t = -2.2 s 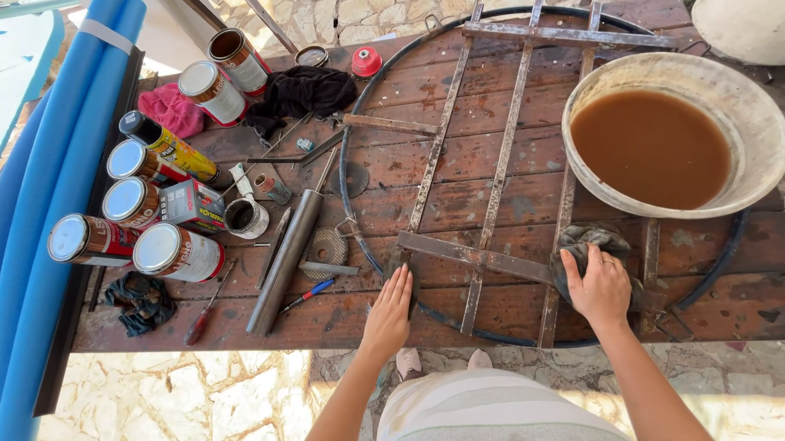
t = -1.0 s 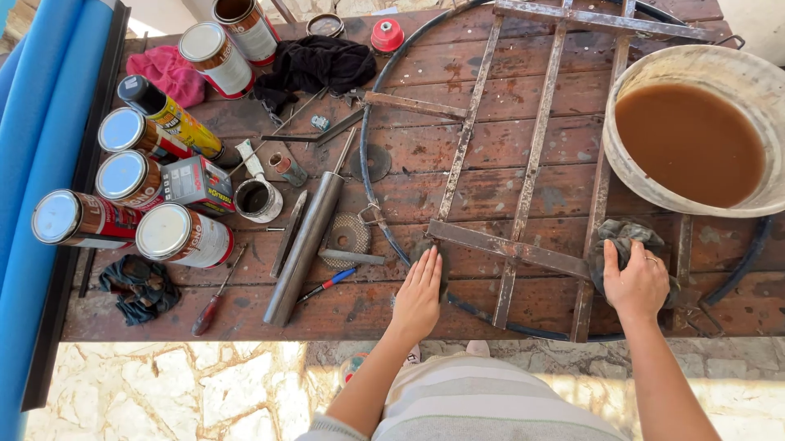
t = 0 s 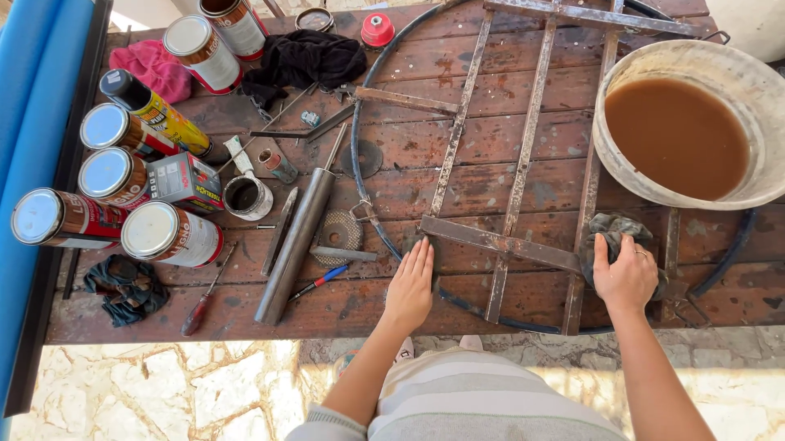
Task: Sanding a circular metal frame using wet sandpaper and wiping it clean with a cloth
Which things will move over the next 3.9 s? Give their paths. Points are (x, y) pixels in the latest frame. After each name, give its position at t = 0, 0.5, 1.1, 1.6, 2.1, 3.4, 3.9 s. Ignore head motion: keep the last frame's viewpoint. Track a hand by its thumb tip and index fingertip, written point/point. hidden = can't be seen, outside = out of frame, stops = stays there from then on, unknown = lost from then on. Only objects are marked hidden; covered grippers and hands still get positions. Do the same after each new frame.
black sandpaper sheet: (420, 254) (419, 276) (420, 261) (419, 272) (420, 251) (422, 260) (423, 265)
left hand: (428, 277)/(432, 247) (422, 305)/(429, 273) (426, 285)/(432, 255) (424, 303)/(432, 270) (430, 276)/(432, 244) (440, 285)/(431, 253) (436, 294)/(433, 261)

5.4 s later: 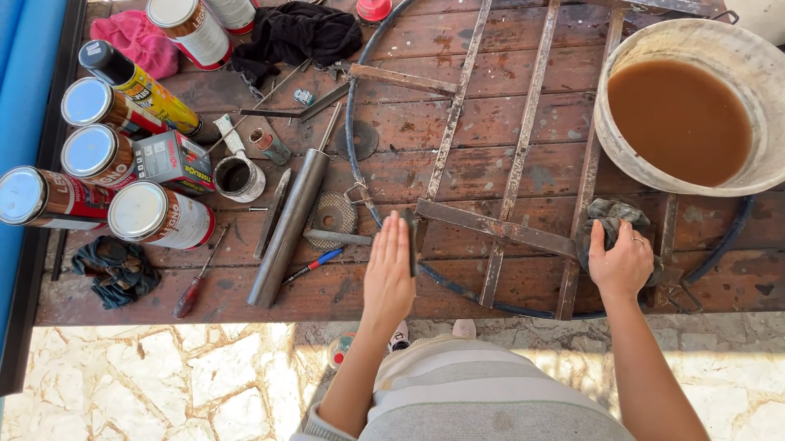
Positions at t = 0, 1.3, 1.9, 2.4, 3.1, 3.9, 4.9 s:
black sandpaper sheet: (407, 238) (416, 247) (412, 252) (493, 272) (493, 273) (492, 275) (417, 244)
left hand: (403, 259)/(404, 222) (428, 278)/(428, 245) (432, 278)/(424, 245) (500, 298)/(509, 266) (520, 301)/(507, 266) (516, 305)/(506, 270) (437, 271)/(428, 237)

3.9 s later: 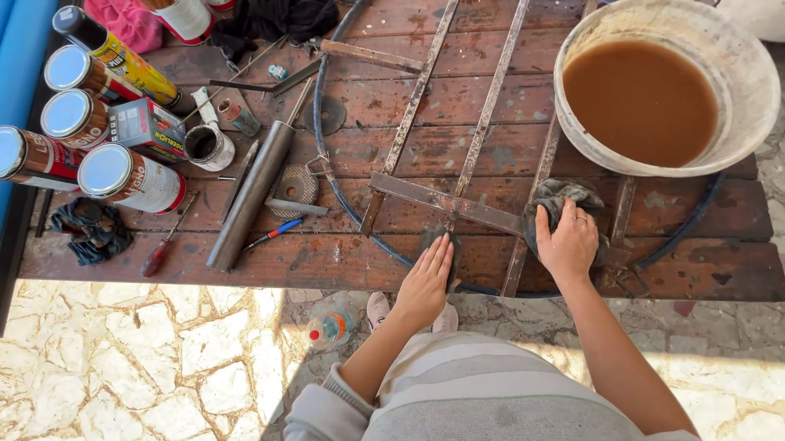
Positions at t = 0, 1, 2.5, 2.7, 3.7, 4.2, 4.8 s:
black sandpaper sheet: (439, 250) (368, 217) (378, 206) (378, 206) (370, 207) (364, 213) (364, 225)
left hand: (460, 280)/(452, 245) (388, 244)/(378, 210) (384, 236)/(393, 206) (387, 231)/(393, 204) (374, 241)/(384, 203) (385, 240)/(373, 209) (384, 252)/(375, 219)
right hand: (540, 208)/(565, 200) (543, 208)/(566, 202) outside (246, 367)/(214, 371) outside (501, 220)/(529, 189) (528, 208)/(556, 193)

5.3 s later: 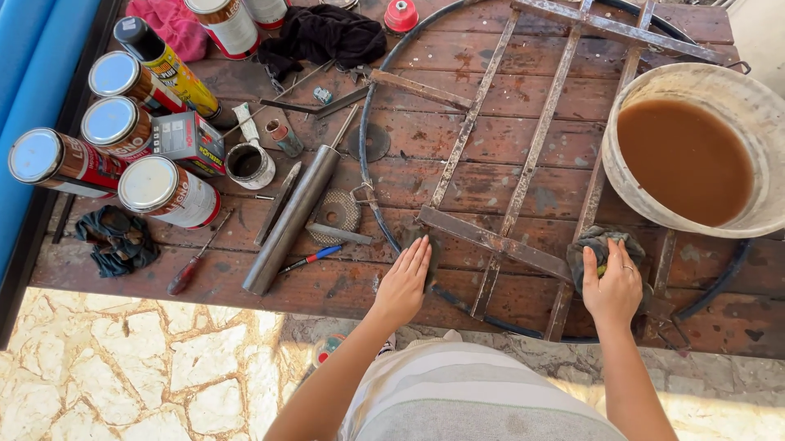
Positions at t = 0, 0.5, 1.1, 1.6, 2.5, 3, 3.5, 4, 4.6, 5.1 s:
black sandpaper sheet: (420, 252) (414, 264) (413, 270) (420, 242) (390, 285) (336, 297) (333, 294) (311, 269) (315, 244) (416, 216)
grey cloth with yellow-green trim: (606, 258) (607, 259) (608, 260) (610, 262) (608, 261) (449, 216) (413, 231) (411, 217) (459, 261) (633, 262)
left hand: (434, 284)/(429, 250) (423, 287)/(426, 256) (422, 293)/(423, 261) (427, 262)/(419, 234) (390, 299)/(398, 268) (314, 301)/(334, 295) (305, 295)/(331, 281) (284, 268)/(313, 260) (289, 237)/(319, 234) (397, 204)/(416, 201)
right hand: (586, 251)/(611, 240) (591, 251)/(611, 241) (590, 250)/(612, 240) (589, 250)/(611, 240) (569, 264)/(614, 244) (422, 272)/(428, 237) (388, 285)/(387, 254) (392, 252)/(396, 220) (503, 264)/(493, 257) (613, 266)/(643, 248)

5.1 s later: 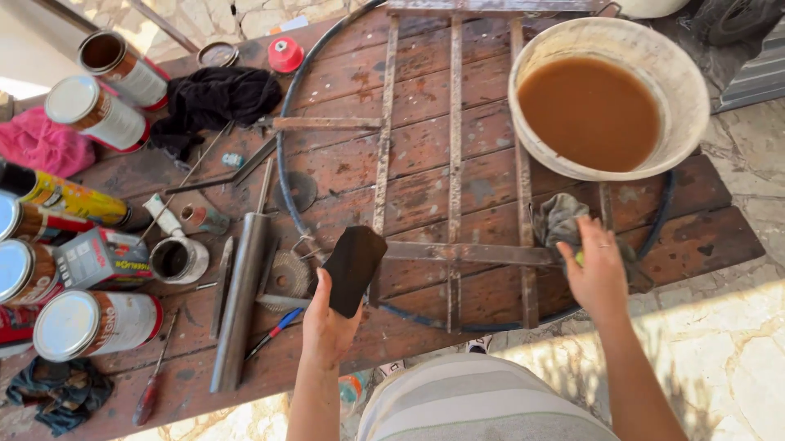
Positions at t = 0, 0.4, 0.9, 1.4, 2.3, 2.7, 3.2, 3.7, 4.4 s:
black sandpaper sheet: (352, 268) (552, 78) (565, 121) (604, 110) (549, 118) (386, 280) (376, 290) (381, 306) (374, 301)
grey cloth with yellow-green trim: (574, 233) (589, 223) (587, 226) (585, 228) (585, 231) (574, 237) (569, 240) stops
left hand: (327, 266)/(348, 252) (568, 97)/(545, 73) (579, 133)/(560, 108) (635, 89)/(603, 111) (538, 104)/(550, 108) (400, 275)/(363, 261) (400, 304)/(381, 276) (393, 329)/(384, 295) (395, 324)/(378, 294)

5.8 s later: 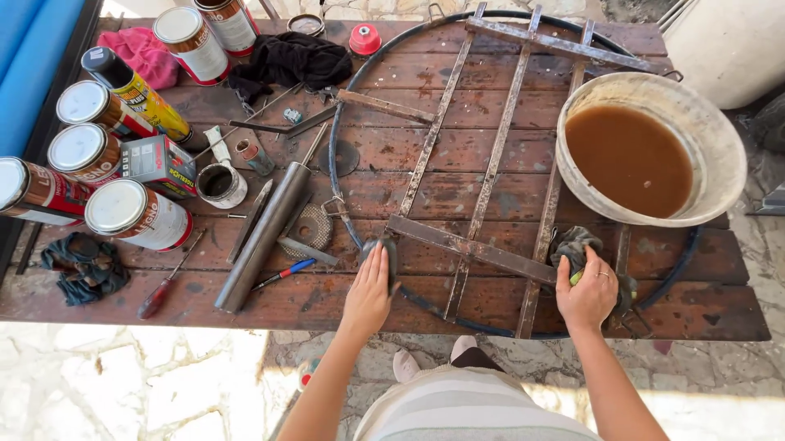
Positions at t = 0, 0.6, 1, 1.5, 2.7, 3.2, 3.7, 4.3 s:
black sandpaper sheet: (380, 258) (387, 272) (388, 266) (391, 255) (392, 255) (393, 260) (390, 248) (393, 247)
left hand: (402, 282)/(387, 251) (405, 296)/(396, 261) (405, 294)/(396, 259) (407, 284)/(398, 253) (406, 278)/(398, 249) (420, 272)/(395, 244) (416, 256)/(382, 239) (416, 245)/(381, 239)
right hand: (564, 257)/(589, 247) (565, 256)/(590, 247) (564, 257)/(589, 247) (565, 258)/(590, 247) (568, 257)/(592, 247) (568, 257)/(592, 247) (563, 258)/(590, 245) (556, 275)/(571, 240)

